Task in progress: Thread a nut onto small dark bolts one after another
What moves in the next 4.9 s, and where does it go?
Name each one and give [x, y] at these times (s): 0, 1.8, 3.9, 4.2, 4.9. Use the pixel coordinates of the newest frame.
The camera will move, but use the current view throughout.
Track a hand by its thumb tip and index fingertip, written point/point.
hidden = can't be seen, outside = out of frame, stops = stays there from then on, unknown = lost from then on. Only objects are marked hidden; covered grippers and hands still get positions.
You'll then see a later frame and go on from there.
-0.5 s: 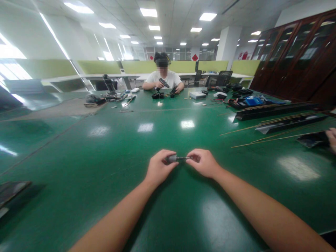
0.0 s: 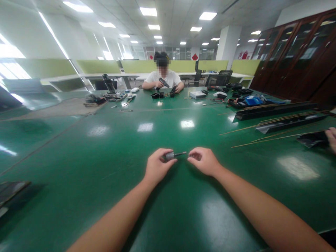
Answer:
dark bolt with gray cylindrical collar: [171, 156] outside hidden [105, 176] [176, 157]
left hand: [176, 159]/[173, 152] [147, 180]/[149, 169] unknown
right hand: [189, 159]/[188, 157] [187, 157]/[192, 162] [187, 166]/[184, 163] [187, 165]/[184, 163] [187, 165]/[184, 155]

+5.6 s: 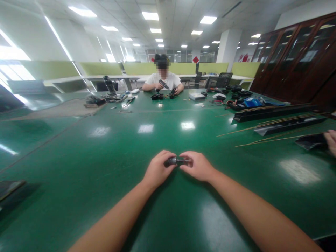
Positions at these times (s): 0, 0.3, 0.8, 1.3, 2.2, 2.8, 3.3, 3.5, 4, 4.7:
dark bolt with gray cylindrical collar: [175, 161] [175, 161] [175, 163] [175, 163] [173, 162] [172, 160] [171, 159] [170, 159] [169, 158] [166, 150]
left hand: [174, 164]/[177, 159] [176, 164]/[178, 160] [177, 166]/[179, 161] [177, 165]/[179, 160] [175, 164]/[177, 159] [173, 163]/[176, 157] [172, 162]/[174, 156] [172, 161]/[174, 156] [171, 161]/[173, 156] [170, 154]/[166, 149]
right hand: [182, 168]/[179, 157] [183, 167]/[180, 159] [181, 166]/[180, 163] [181, 166]/[179, 164] [183, 164]/[182, 163] [184, 163]/[184, 161] stops

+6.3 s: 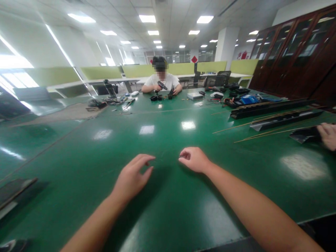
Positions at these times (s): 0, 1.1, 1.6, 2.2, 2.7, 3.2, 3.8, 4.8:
dark bolt with gray cylindrical collar: [17, 246] hidden hidden [122, 164] [168, 155] [169, 157] stops
right hand: [180, 160]/[180, 158] [175, 167]/[178, 166] [176, 167]/[178, 166] [176, 168]/[178, 166] [179, 162]/[179, 161] stops

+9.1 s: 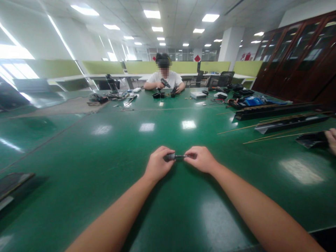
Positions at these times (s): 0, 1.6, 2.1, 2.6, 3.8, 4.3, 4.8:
dark bolt with gray cylindrical collar: [172, 157] [113, 171] [72, 201] outside hidden hidden [100, 168]
left hand: [173, 159]/[176, 154] [132, 167]/[126, 162] unknown
right hand: [186, 159]/[184, 158] [186, 158]/[186, 156] [186, 158]/[185, 156] [184, 159]/[184, 159] [179, 166]/[180, 166] stops

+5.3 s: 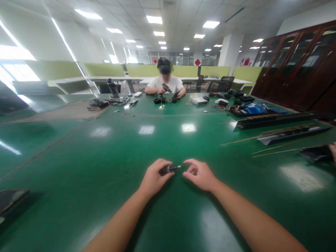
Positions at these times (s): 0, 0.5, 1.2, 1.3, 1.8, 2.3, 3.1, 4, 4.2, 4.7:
dark bolt with gray cylindrical collar: [169, 169] [174, 172] [175, 173] [175, 173] [176, 174] [175, 175] [175, 175] [173, 172] stops
left hand: [172, 173]/[173, 166] [176, 175]/[176, 169] [178, 177]/[178, 171] [178, 177]/[178, 170] [180, 177]/[180, 171] [178, 177]/[178, 173] [176, 176]/[178, 171] [174, 174]/[176, 170] [174, 173]/[176, 169] [172, 172]/[174, 167]
right hand: [184, 175]/[183, 164] [183, 180]/[180, 168] [186, 177]/[181, 171] [186, 177]/[181, 171] [184, 176]/[181, 173] [182, 178]/[181, 176] [183, 176]/[182, 176] [185, 175]/[185, 174] stops

